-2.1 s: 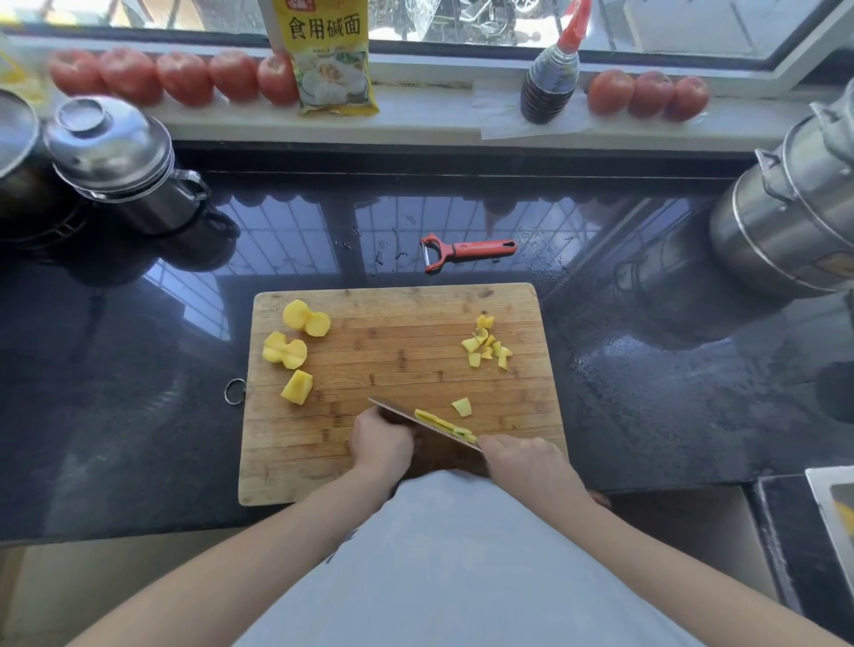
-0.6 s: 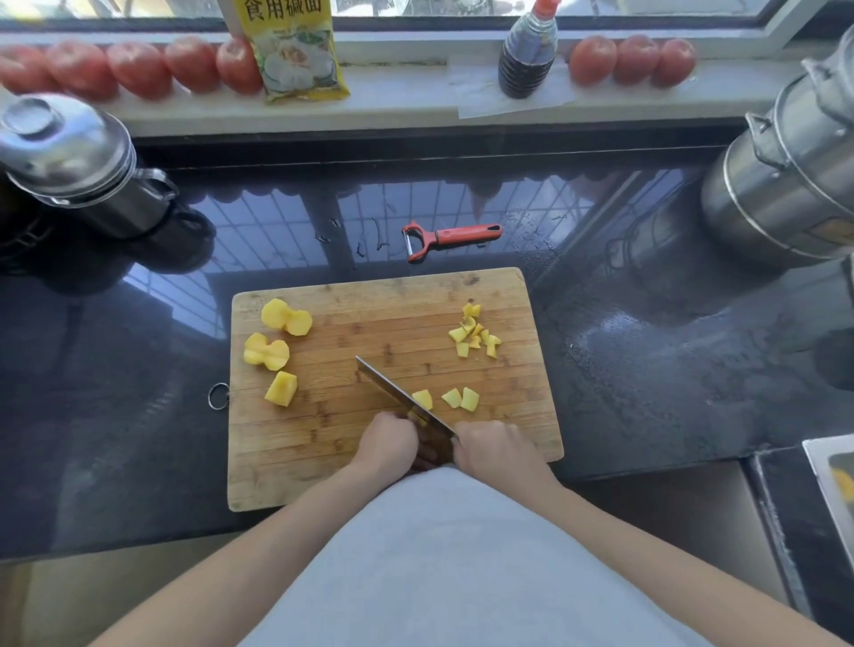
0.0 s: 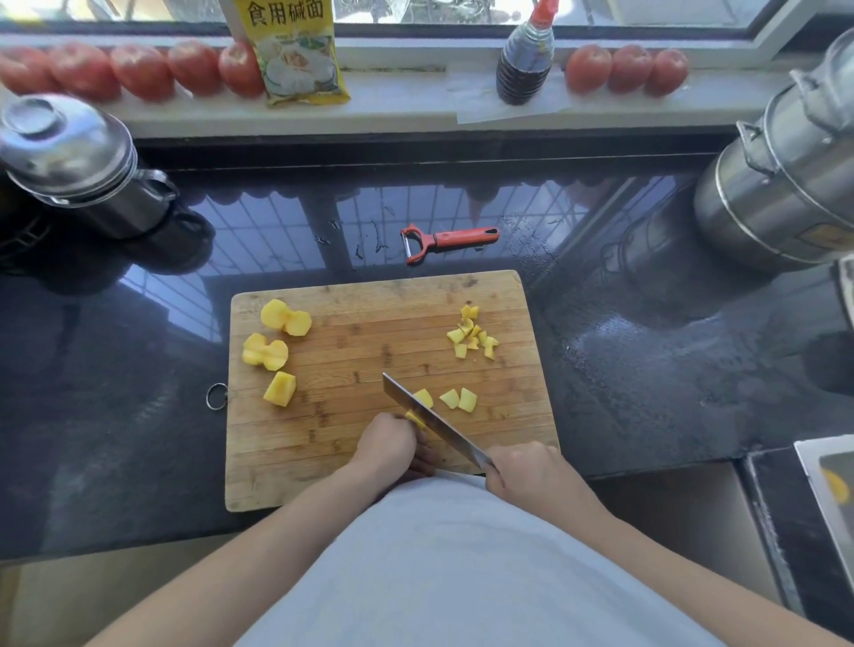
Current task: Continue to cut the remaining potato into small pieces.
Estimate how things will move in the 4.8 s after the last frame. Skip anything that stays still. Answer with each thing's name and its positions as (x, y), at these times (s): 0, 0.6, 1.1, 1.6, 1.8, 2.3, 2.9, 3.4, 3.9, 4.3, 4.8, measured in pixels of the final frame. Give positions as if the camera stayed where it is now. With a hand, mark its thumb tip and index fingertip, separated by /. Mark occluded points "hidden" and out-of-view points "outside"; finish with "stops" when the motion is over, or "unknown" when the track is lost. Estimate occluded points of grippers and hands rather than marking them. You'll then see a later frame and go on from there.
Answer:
steel cleaver with wooden handle: (443, 428) (442, 432) (423, 399) (471, 393) (475, 388) (480, 394) (479, 405) (465, 425) (478, 382) (459, 396) (480, 390)
blocky peeled potato chunk: (280, 388) (280, 388) (280, 388) (280, 388) (280, 388) (280, 388) (280, 388) (280, 388) (279, 389) (393, 430) (424, 450)
bunch of thin potato slices: (458, 399) (458, 399) (458, 399) (487, 373) (492, 360) (495, 360) (507, 368) (498, 396) stops
left hand: (409, 430)/(425, 443) (409, 435)/(425, 443) (410, 434)/(428, 446) (408, 400)/(420, 397) (361, 376)/(382, 366) (455, 399)/(477, 360) (471, 397)/(499, 382) (302, 348)/(330, 337) (287, 384)/(274, 376) (360, 406)/(371, 406) (428, 461)/(451, 430)
right hand: (493, 457)/(498, 468) (479, 472)/(501, 484) (463, 427)/(471, 441) (545, 411)/(525, 395) (560, 404)/(549, 394) (513, 400)/(508, 391) (514, 395)/(508, 402) (526, 450)/(519, 456) (522, 404)/(518, 411) (497, 434)/(513, 458) (516, 435)/(532, 459)

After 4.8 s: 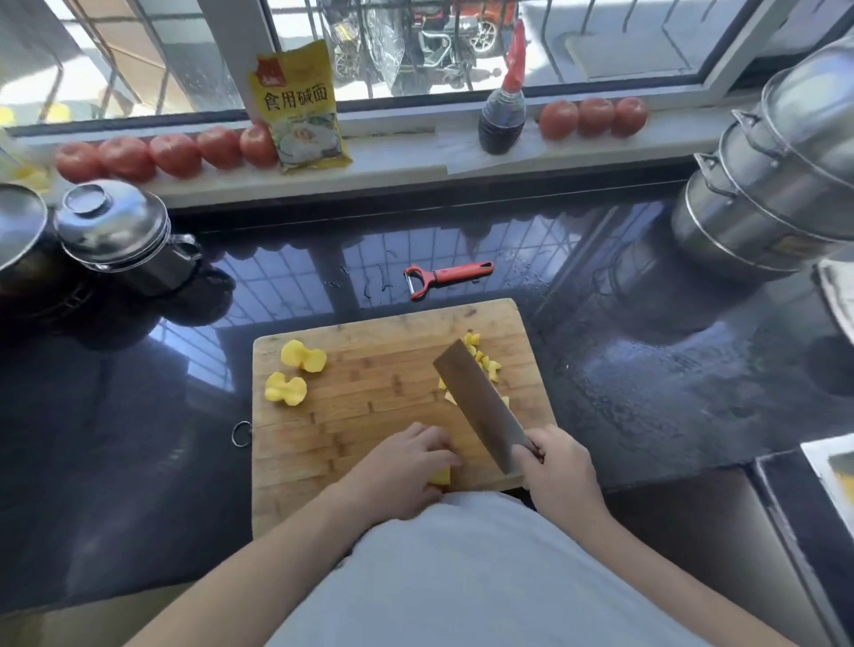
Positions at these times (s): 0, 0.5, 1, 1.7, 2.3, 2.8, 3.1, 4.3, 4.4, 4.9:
steel cleaver with wooden handle: (486, 410) (480, 408) (473, 418) (509, 406) (477, 385) (439, 416) (441, 407) (410, 417) (422, 406) (435, 438)
blocky peeled potato chunk: (439, 474) (401, 444) (390, 455) (390, 455) (397, 445) (398, 425) (401, 426) (410, 431) stops
bunch of thin potato slices: (497, 405) (497, 405) (497, 405) (465, 393) (478, 396) (487, 398) stops
left hand: (443, 483)/(463, 452) (389, 430)/(402, 433) (363, 413)/(361, 430) (361, 395)/(369, 381) (394, 456)/(397, 427) (395, 423)/(388, 426) (409, 431)/(401, 412) (407, 428)/(405, 432) stops
right hand: (524, 451)/(540, 471) (522, 448)/(532, 471) (515, 454)/(530, 477) (544, 450)/(557, 477) (510, 416)/(511, 430) (482, 447)/(492, 461) (482, 444)/(486, 451) (463, 463)/(464, 462) (464, 444)/(470, 456) (488, 469)/(489, 478)

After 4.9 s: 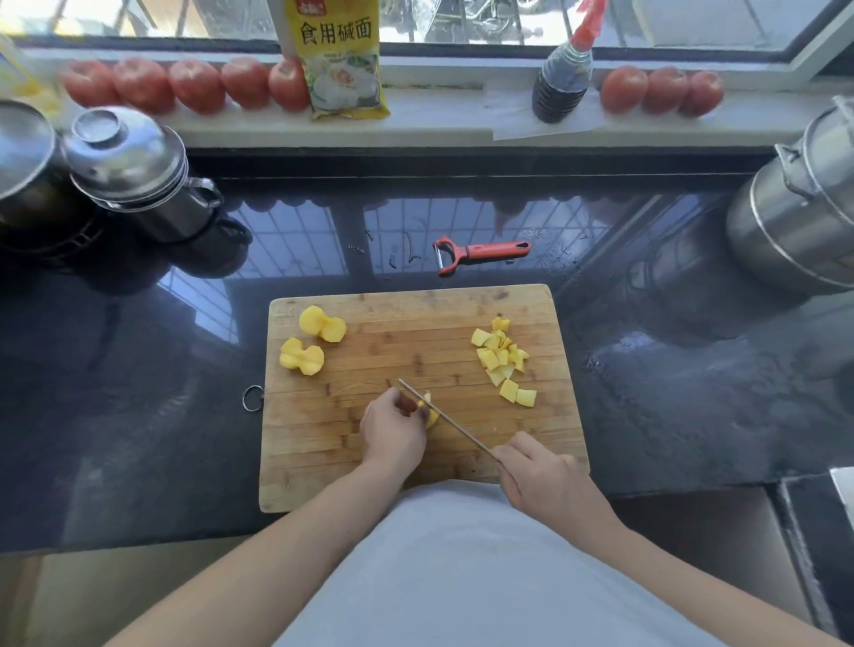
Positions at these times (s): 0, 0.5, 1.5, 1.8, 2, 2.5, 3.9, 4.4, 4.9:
steel cleaver with wooden handle: (455, 424) (441, 408) (463, 429) (430, 401) (456, 404) (457, 429) (438, 415) (448, 393) (442, 396)
left hand: (425, 406)/(418, 415) (421, 410)/(421, 411) (419, 407)/(416, 416) (418, 408)/(419, 412) (417, 409)/(414, 413) (416, 412)/(418, 416) (408, 420)/(414, 417) (416, 408)/(415, 416) (422, 406)/(421, 411)
right hand: (508, 463)/(509, 472) (490, 452)/(497, 458) (519, 472)/(520, 479) (474, 430)/(485, 443) (500, 441)/(501, 453) (514, 468)/(515, 478) (484, 448)/(493, 459) (480, 429)/(482, 448) (470, 428)/(477, 447)

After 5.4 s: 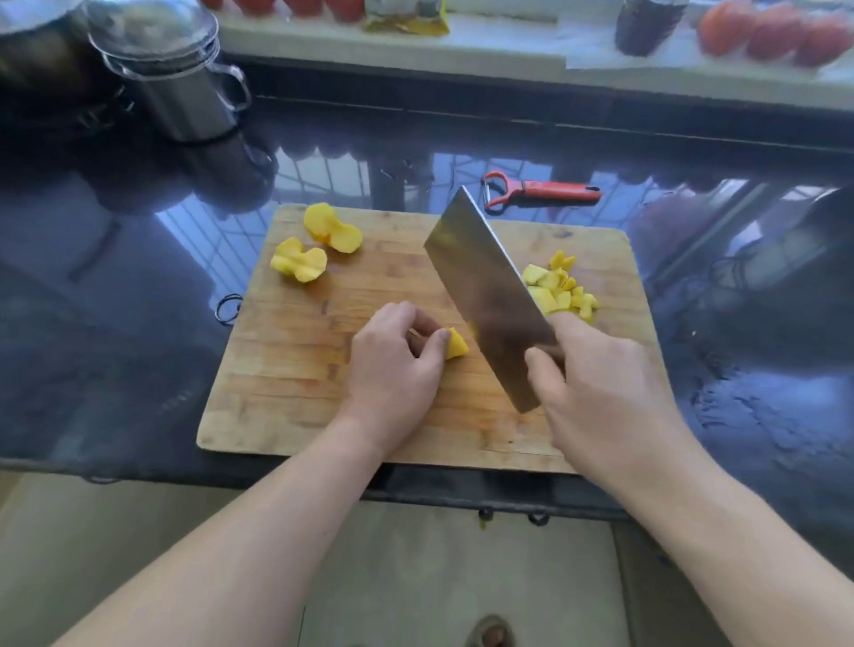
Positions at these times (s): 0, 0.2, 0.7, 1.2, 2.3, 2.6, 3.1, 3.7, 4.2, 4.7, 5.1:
steel cleaver with wooden handle: (492, 296) (471, 313) (457, 311) (446, 288) (441, 286) (461, 299) (449, 306) (458, 276) (447, 313) (448, 312) (439, 306)
left hand: (442, 330)/(438, 336) (442, 333)/(435, 344) (439, 336)/(439, 343) (435, 339)/(434, 345) stops
right hand: (536, 347)/(553, 375) (508, 369)/(523, 394) (514, 367)/(524, 387) (499, 335)/(505, 349) (495, 331)/(500, 345) (505, 351)/(533, 376) (510, 361)/(520, 382) (499, 330)/(517, 353) (512, 378)/(525, 399) (517, 372)/(525, 394) (501, 357)/(500, 372)

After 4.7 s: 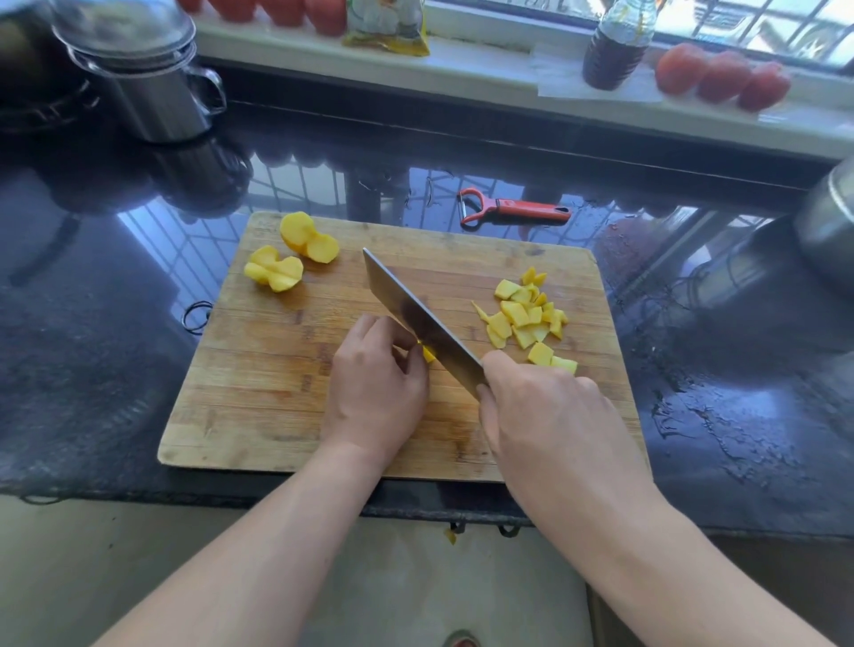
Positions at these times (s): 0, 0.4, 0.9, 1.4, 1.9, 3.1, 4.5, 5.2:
steel cleaver with wooden handle: (427, 326) (418, 319) (464, 326) (496, 332) (476, 329) (490, 329) (480, 347) (453, 326)
blocky peeled potato chunk: (427, 354) (426, 351) (422, 349) (428, 347) (430, 348) (443, 357) (439, 372) (440, 371)
left hand: (408, 352)/(409, 354) (407, 350)/(411, 348) (404, 345)/(406, 354) (417, 339)/(419, 353) (402, 355)/(418, 377) (428, 356)/(441, 370) (425, 358)/(439, 372) (424, 362)/(442, 377)
right hand: (493, 385)/(501, 406) (478, 370)/(477, 385) (511, 363)/(522, 380) (538, 375)/(564, 403) (510, 368)/(530, 397) (530, 361)/(553, 388) (522, 382)/(537, 409) (475, 387)/(481, 394)

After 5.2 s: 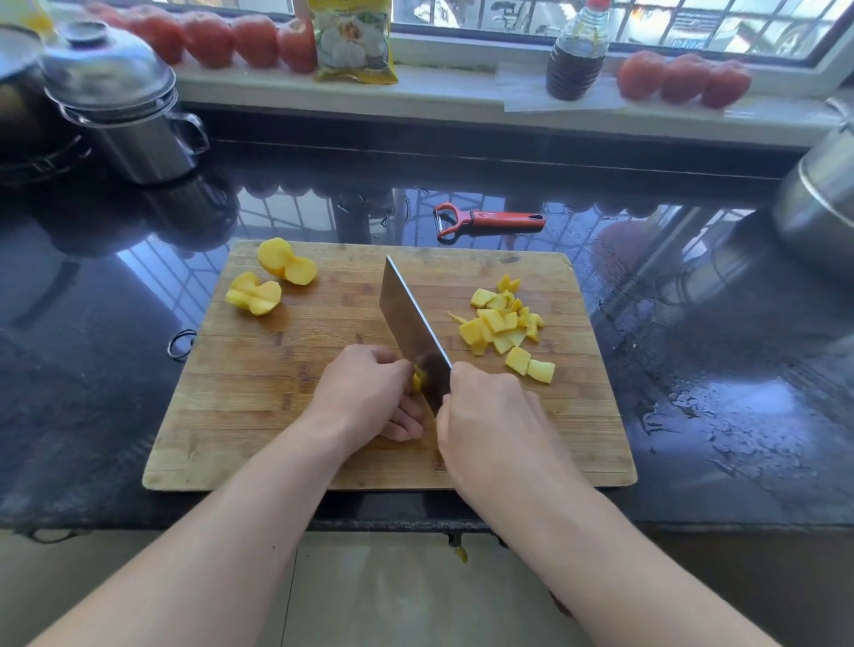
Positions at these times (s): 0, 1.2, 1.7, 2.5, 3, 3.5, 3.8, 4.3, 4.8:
steel cleaver with wooden handle: (418, 335) (425, 353) (434, 325) (475, 309) (544, 373) (550, 368) (549, 358) (563, 366) (458, 302)
bunch of thin potato slices: (524, 362) (524, 362) hidden hidden (524, 344) (539, 320) stops
left hand: (399, 373)/(418, 387) (411, 363)/(417, 382) (399, 370)/(417, 383) (318, 368)/(340, 360) (509, 380)/(524, 360) (467, 369)/(505, 358) (483, 333)/(504, 312) (516, 321)/(519, 310) (244, 338)/(234, 317)
right hand: (443, 393)/(448, 400) (457, 408)/(472, 422) (467, 367)/(478, 385) (522, 340)/(531, 360) (648, 391)/(604, 388) (641, 400)/(616, 386) (643, 388)/(615, 381) (667, 397)/(628, 395) (492, 347)/(484, 357)

